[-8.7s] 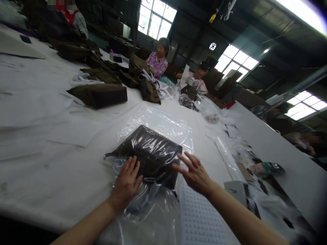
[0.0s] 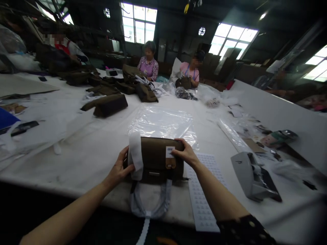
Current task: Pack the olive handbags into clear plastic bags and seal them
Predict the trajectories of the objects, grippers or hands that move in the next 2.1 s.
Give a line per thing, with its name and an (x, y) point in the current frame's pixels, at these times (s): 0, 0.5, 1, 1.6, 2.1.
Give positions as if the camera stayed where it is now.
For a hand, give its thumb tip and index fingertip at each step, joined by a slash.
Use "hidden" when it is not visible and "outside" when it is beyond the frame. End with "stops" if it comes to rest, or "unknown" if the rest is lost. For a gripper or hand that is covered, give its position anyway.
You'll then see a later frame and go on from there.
left hand: (136, 162)/(129, 146) (127, 162)/(119, 146) (151, 149)/(154, 137) (157, 155)/(157, 140) (158, 159)/(157, 142)
right hand: (174, 150)/(176, 140) (173, 153)/(176, 147) (171, 147)/(164, 138) (154, 149)/(158, 138) (154, 152)/(157, 139)

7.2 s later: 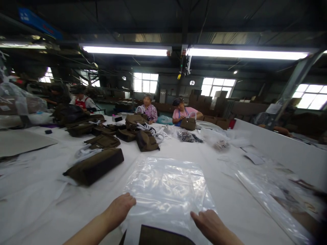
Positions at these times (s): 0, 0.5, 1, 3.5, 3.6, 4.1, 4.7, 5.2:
olive handbag with tag and white-wrapped handles: (157, 237) (157, 237) (157, 237) outside outside outside outside outside
clear plastic bag: (168, 191) (167, 192) (168, 192) outside outside outside outside outside
right hand: (199, 219)/(193, 218) (202, 231)/(198, 227) (197, 211)/(199, 215) unknown

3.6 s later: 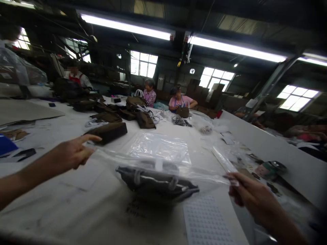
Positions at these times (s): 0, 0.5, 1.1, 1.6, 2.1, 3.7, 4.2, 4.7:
olive handbag with tag and white-wrapped handles: (156, 185) (153, 199) (155, 203) (154, 198) (156, 194) hidden (152, 181) (152, 181)
clear plastic bag: (157, 176) (152, 176) (154, 180) (155, 177) (159, 180) hidden (151, 191) (151, 191)
left hand: (94, 158)/(98, 148) (111, 144)/(108, 144) (119, 134)/(120, 132) (95, 118)/(93, 116) (118, 144)/(119, 147) unknown
right hand: (227, 186)/(221, 182) (191, 168)/(189, 164) (158, 177)/(166, 177) (240, 146)/(237, 139) (212, 170)/(211, 169) (203, 215)/(200, 210) outside/(241, 244) (225, 212)/(228, 204)

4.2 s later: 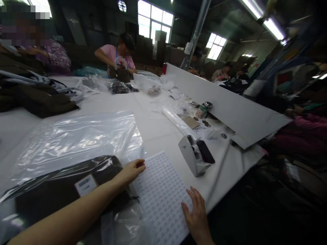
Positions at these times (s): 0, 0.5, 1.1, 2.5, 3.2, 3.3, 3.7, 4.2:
white sheet of sticker labels: (161, 197) (160, 186) (162, 190) (162, 186) (160, 186) (161, 187) (160, 185) (149, 189)
small white sticker label: hidden hidden hidden hidden (171, 161) (172, 161) (172, 164) (145, 163)
left hand: (147, 168)/(147, 165) (158, 164)/(155, 158) (157, 159)/(155, 158) (166, 157)/(167, 159) (166, 159)/(169, 159) (166, 159)/(169, 159) (165, 153)/(166, 152) (21, 164)/(28, 155)
right hand: (185, 202)/(187, 191) (174, 170)/(176, 161) (174, 170)/(171, 163) (170, 164)/(169, 161) (172, 164)/(169, 163) (173, 165)/(170, 163) (174, 165)/(173, 164) (144, 163)/(145, 166)

